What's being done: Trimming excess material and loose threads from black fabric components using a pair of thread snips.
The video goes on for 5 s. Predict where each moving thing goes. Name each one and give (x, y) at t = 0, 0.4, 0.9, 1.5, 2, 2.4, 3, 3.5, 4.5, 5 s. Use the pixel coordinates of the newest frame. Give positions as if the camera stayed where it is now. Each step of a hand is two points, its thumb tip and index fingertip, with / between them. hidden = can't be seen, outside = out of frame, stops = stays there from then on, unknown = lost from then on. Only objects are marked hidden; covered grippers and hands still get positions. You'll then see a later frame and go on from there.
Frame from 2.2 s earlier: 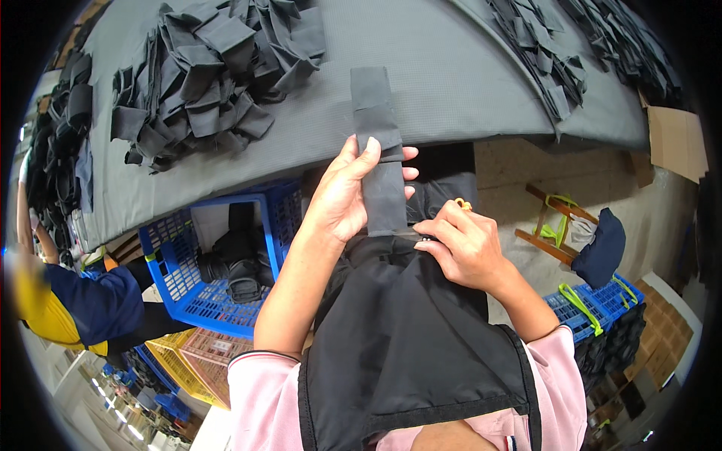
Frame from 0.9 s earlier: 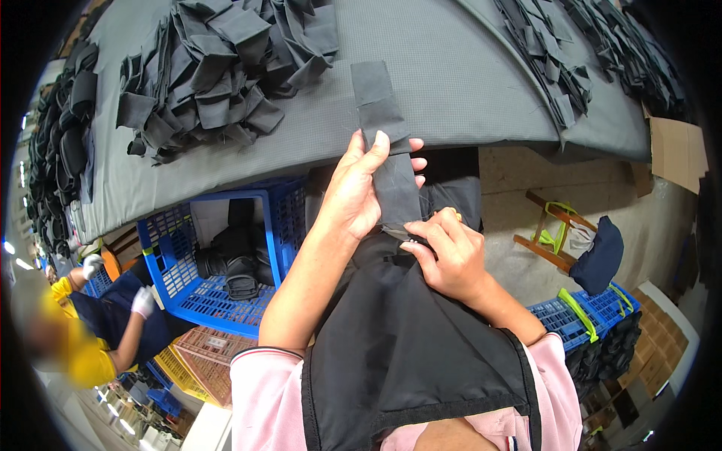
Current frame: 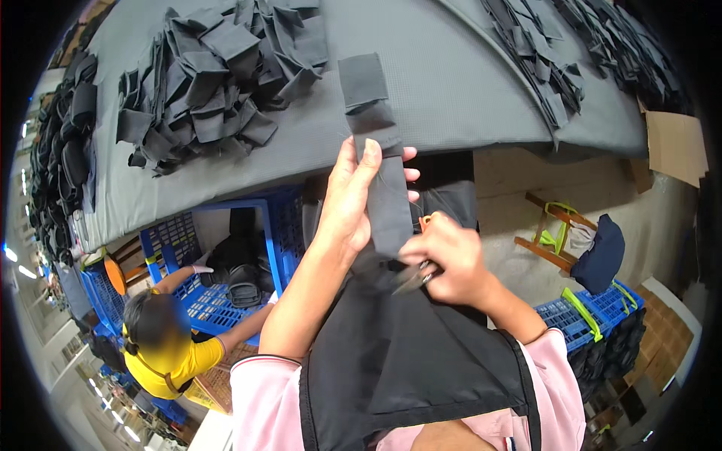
grey fabric strap with loops: (379, 152) (379, 148) (380, 151) (384, 154) (388, 154) (392, 156) (400, 161) (402, 167) (404, 186) (416, 192)
thread snips with orange loop: (419, 274) (402, 275) (441, 217) (437, 218) (438, 222) (438, 225) (431, 227) (411, 228) (456, 164) (457, 139)
left hand: (378, 140)/(386, 141) (369, 131)/(383, 133) (367, 136)/(379, 138) (372, 136)/(386, 139) (379, 137)/(390, 140) (383, 143)/(395, 145) (392, 151)/(403, 152) (394, 156)/(408, 159) (376, 173)/(405, 183) (425, 228)/(408, 204)
right hand: (413, 249)/(410, 241) (400, 265)/(390, 251) (413, 231)/(422, 229) (438, 225)/(440, 200) (439, 230)/(439, 208) (437, 233)/(441, 210) (436, 235)/(436, 217) (417, 235)/(425, 222) (437, 146)/(438, 149) (447, 131)/(443, 141)

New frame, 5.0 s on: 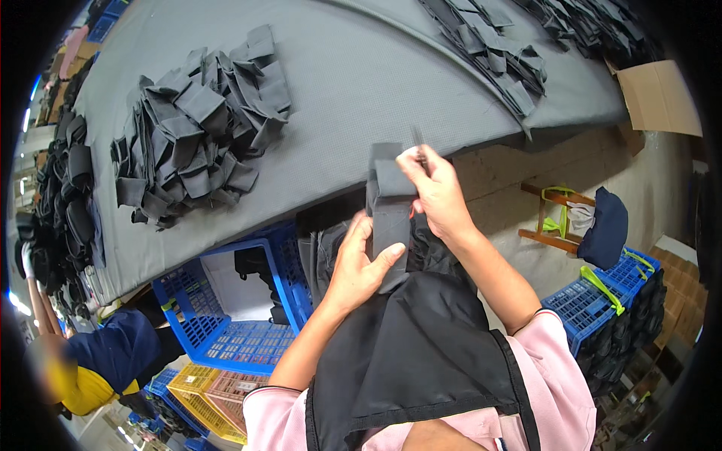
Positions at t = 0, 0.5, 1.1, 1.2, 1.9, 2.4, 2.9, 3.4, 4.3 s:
grey fabric strap with loops: (391, 212) (377, 232) (374, 234) (374, 235) (379, 239) (382, 241) (386, 223) (395, 205) (368, 203)
thread snips with orange loop: (422, 154) (418, 197) (422, 230) (419, 230) (413, 230) (417, 227) (418, 210) (426, 187) (409, 260)
left hand: (405, 245)/(387, 225) (393, 246)/(380, 215) (387, 253)/(381, 221) (387, 256)/(381, 223) (392, 259)/(388, 226) (399, 269)/(393, 230) (340, 198)/(366, 206) (379, 229)/(375, 215) (322, 199)/(370, 189)
right hand: (411, 149)/(410, 159) (402, 199)/(408, 199) (416, 238)/(425, 224) (417, 238)/(424, 223) (410, 241)/(421, 224) (415, 235)/(422, 223) (398, 225)/(414, 198) (406, 200)/(415, 177) (406, 250)/(392, 234)

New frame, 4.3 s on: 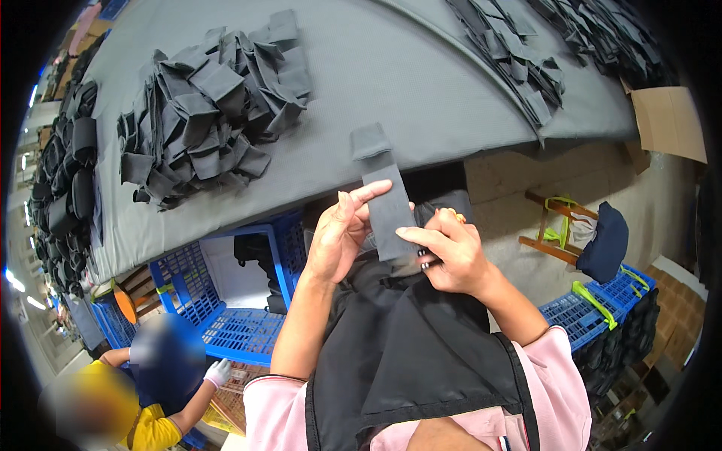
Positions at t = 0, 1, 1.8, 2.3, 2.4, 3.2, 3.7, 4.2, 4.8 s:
grey fabric strap with loops: (385, 197) (377, 195) (378, 197) (375, 199) (375, 199) (378, 200) (377, 224) (378, 229) (380, 239)
thread snips with orange loop: (422, 258) (422, 214) (407, 216) (403, 217) (403, 218) (429, 227) (426, 198) (418, 240) (413, 245)
left hand: (339, 190)/(386, 183) (383, 210)/(380, 212) (389, 221)/(379, 225) (388, 223)/(378, 228) (388, 222)/(377, 228) (381, 207)/(367, 232) (367, 207)/(381, 203) (372, 206)/(376, 211) (379, 210)/(385, 218)
right hand: (418, 248)/(408, 231) (423, 219)/(423, 195) (412, 224)/(410, 201) (406, 226)/(404, 205) (407, 226)/(405, 204) (417, 240)/(418, 200) (404, 199)/(403, 193) (417, 250)/(422, 229) (419, 257)/(415, 236)

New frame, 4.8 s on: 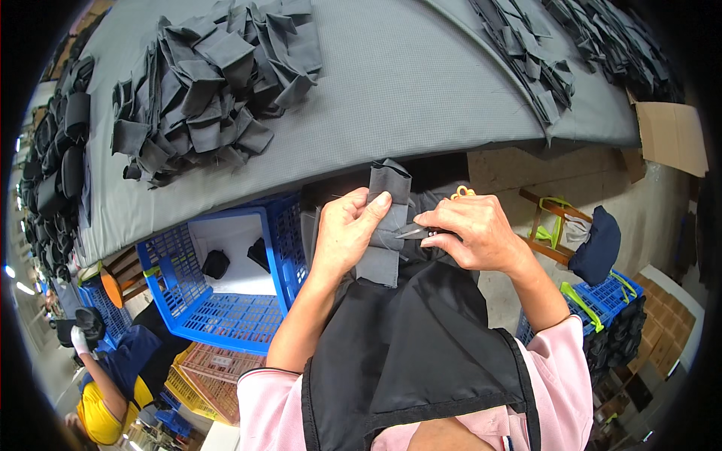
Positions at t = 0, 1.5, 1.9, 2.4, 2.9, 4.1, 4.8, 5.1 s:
grey fabric strap with loops: (387, 223) (393, 222) (393, 222) (387, 166) (209, 81) (170, 72) stops
thread snips with orange loop: (422, 231) (413, 240) (412, 241) (449, 232) (533, 98) (456, 85) (430, 137) (388, 152)
grey fabric strap with black band: hidden hidden hidden hidden hidden (392, 34) (396, 126) (363, 147)
left hand: (389, 193)/(392, 202) (387, 191)/(373, 221) (388, 194)/(375, 223) (336, 150)/(365, 161) (194, 134)/(197, 116) (434, 73)/(366, 49) (404, 174)/(390, 128) (366, 181)/(348, 144)
right hand: (427, 244)/(425, 222) (413, 249)/(424, 236) (412, 249)/(423, 239) (435, 229)/(442, 209) (520, 92)/(515, 86) (427, 90)/(432, 86) (402, 151)/(408, 116) (377, 170)/(372, 124)

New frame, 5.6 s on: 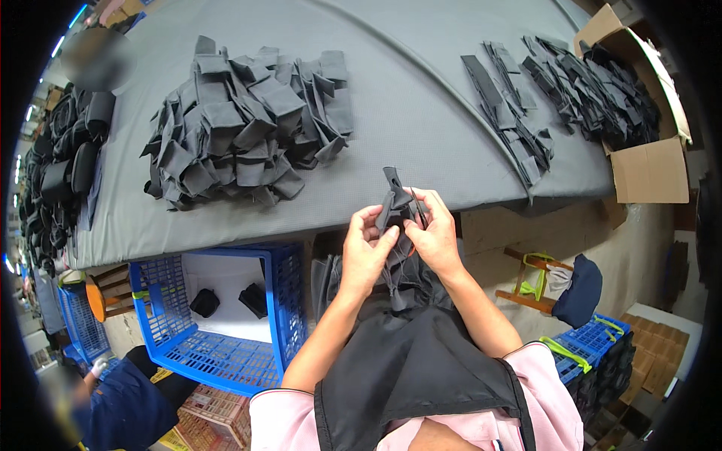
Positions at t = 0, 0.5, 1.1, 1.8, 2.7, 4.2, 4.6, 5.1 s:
thread snips with orange loop: (420, 213) (416, 223) (422, 221) (418, 248) (415, 254) (422, 258) (431, 273) (435, 261)
grey fabric strap with black band: (398, 225) (391, 239) (397, 242) (384, 260) (383, 273) (386, 269) (405, 230) (386, 228)
left hand: (396, 230)/(380, 205) (384, 229)/(389, 216) (382, 242)/(384, 231) (371, 227)/(379, 245) (379, 233)/(384, 252) (380, 240)/(378, 251) (398, 242)/(395, 212) (391, 253)/(379, 217)
right hand: (408, 222)/(404, 191) (390, 228)/(398, 190) (422, 231)/(408, 204) (425, 257)/(419, 234) (423, 259)/(414, 242) (428, 263)/(422, 247) (429, 253)/(429, 247) (436, 269)/(439, 246)

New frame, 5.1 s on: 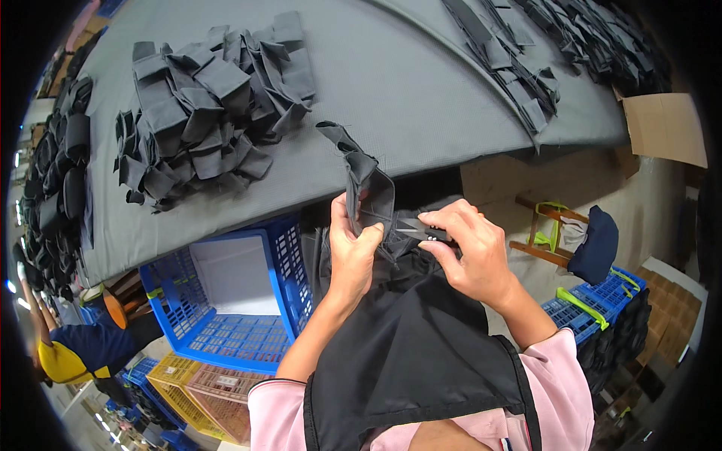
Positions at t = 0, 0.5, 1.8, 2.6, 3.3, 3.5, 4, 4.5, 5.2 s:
thread snips with orange loop: (426, 233) (401, 229) (396, 259) (402, 244) (410, 239) (412, 236) (410, 237) (419, 244) (374, 252)
grey fabric strap with black band: (369, 197) (367, 193) (351, 200) (353, 203) (354, 204) (356, 206) (363, 217) (365, 213) (360, 221)
left hand: (377, 225)/(360, 186) (382, 224)/(362, 190) (323, 192)/(353, 186) (333, 201)/(352, 196) (335, 202)/(344, 197) (337, 202)/(347, 198) (342, 206)/(357, 199) (351, 206)/(368, 202) (365, 218)/(370, 233)
right hand: (429, 243)/(429, 217) (417, 234)/(415, 221) (399, 266)/(402, 249) (403, 252)/(407, 235) (416, 241)/(417, 228) (417, 242)/(421, 227) (417, 240)/(420, 228) (420, 249)/(422, 232) (382, 254)/(382, 242)

